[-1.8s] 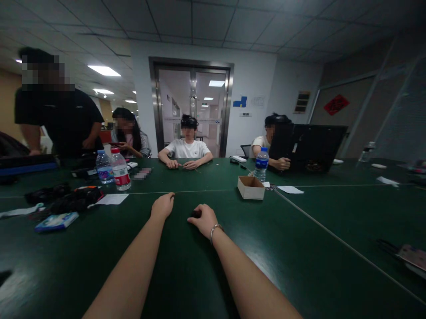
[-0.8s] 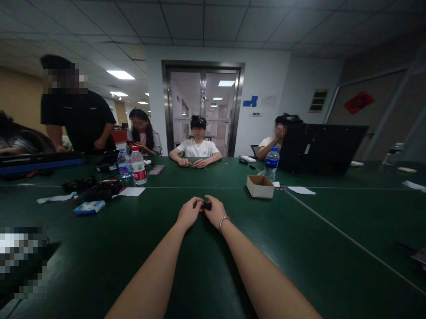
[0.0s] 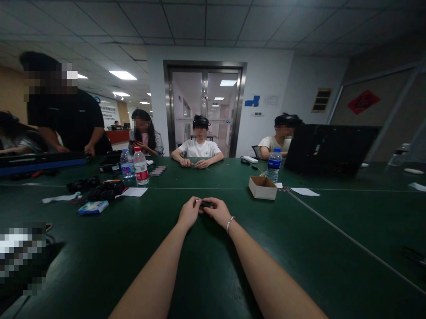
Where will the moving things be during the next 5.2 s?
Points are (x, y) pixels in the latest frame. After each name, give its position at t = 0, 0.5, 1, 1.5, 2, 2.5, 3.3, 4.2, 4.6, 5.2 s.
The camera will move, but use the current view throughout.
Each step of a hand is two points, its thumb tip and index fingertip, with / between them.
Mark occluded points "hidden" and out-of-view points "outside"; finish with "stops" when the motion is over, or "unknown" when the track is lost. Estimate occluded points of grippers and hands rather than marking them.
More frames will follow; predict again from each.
right hand: (205, 209)/(202, 201) (207, 204)/(207, 198) (207, 204)/(207, 198) (208, 204)/(207, 198) (207, 204)/(207, 198) (207, 204)/(207, 199) (207, 204)/(207, 199) (206, 202)/(207, 199) (206, 200)/(207, 202) (205, 207)/(206, 200)

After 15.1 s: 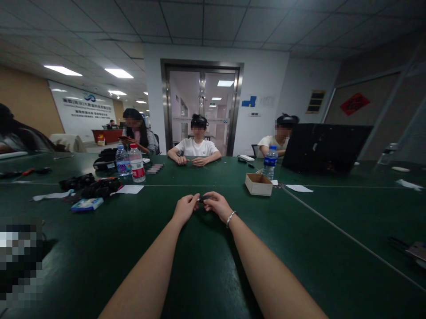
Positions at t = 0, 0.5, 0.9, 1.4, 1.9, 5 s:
left hand: (199, 194)/(198, 204) (200, 198)/(199, 199) (200, 197)/(199, 195) (198, 195)/(197, 200) (199, 195)/(196, 207) unknown
right hand: (203, 202)/(204, 196) (203, 200)/(204, 196) (204, 197)/(205, 196) (199, 206)/(203, 200) (200, 210)/(202, 202) unknown

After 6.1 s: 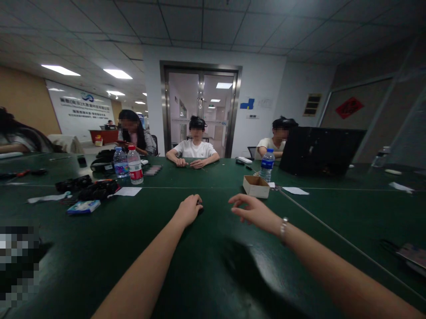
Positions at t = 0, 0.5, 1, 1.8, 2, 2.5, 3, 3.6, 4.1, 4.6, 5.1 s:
left hand: (201, 205)/(201, 203) (200, 199)/(200, 197) (199, 198)/(197, 196) (199, 199)/(196, 197) (200, 200)/(196, 197) (197, 199)/(196, 194) (198, 199)/(195, 196) (198, 195)/(194, 205) (199, 197)/(195, 203) (199, 201)/(197, 200) (195, 194)/(193, 207)
right hand: (235, 211)/(235, 203) (199, 202)/(202, 198) (201, 198)/(203, 198) (203, 197)/(204, 197) (203, 197)/(204, 197) (203, 196)/(204, 198) (203, 197)/(205, 197) (203, 199)/(204, 198) (203, 197)/(204, 199) (203, 196)/(206, 202) (200, 204)/(203, 199)

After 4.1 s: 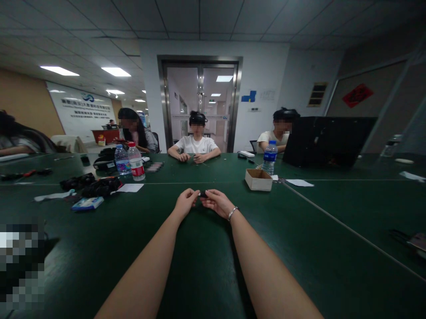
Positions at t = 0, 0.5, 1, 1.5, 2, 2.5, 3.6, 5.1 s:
left hand: (200, 191)/(197, 197) (201, 195)/(199, 194) (197, 189)/(195, 201) (195, 188)/(195, 202) (200, 191)/(198, 194) (200, 193)/(198, 190) (201, 195)/(197, 191) (200, 194)/(197, 187)

